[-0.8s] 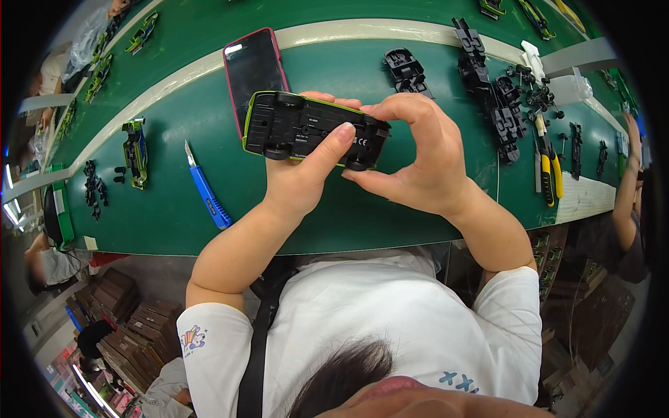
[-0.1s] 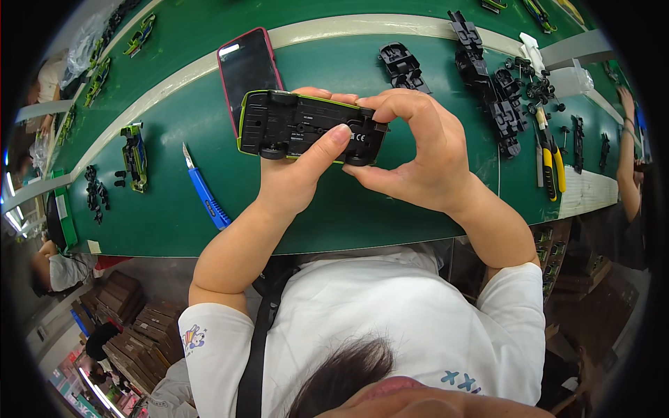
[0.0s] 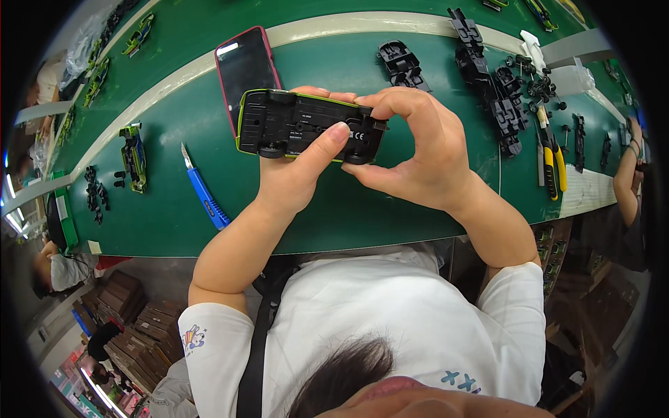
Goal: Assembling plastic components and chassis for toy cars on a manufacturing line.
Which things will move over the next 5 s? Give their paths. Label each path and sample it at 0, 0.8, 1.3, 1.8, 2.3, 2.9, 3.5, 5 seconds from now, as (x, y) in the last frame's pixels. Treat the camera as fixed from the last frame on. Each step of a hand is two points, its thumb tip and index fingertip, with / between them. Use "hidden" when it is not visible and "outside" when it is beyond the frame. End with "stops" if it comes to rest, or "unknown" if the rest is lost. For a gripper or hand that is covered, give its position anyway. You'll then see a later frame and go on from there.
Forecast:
green and black toy car: (309, 126) (298, 130) (304, 133) (312, 115) (325, 108) (326, 101) stops
left hand: (340, 130)/(326, 91) (329, 121)/(311, 93) (332, 128)/(321, 102) (350, 121)/(338, 93) (351, 118)/(338, 99) (343, 111)/(333, 91) (352, 112)/(338, 90) (349, 109)/(334, 90)
right hand: (357, 155)/(383, 114) (346, 150)/(356, 113) (355, 163)/(370, 105) (362, 152)/(375, 97) (360, 142)/(380, 105) (364, 143)/(380, 97) (356, 132)/(366, 103) (353, 134)/(367, 105)

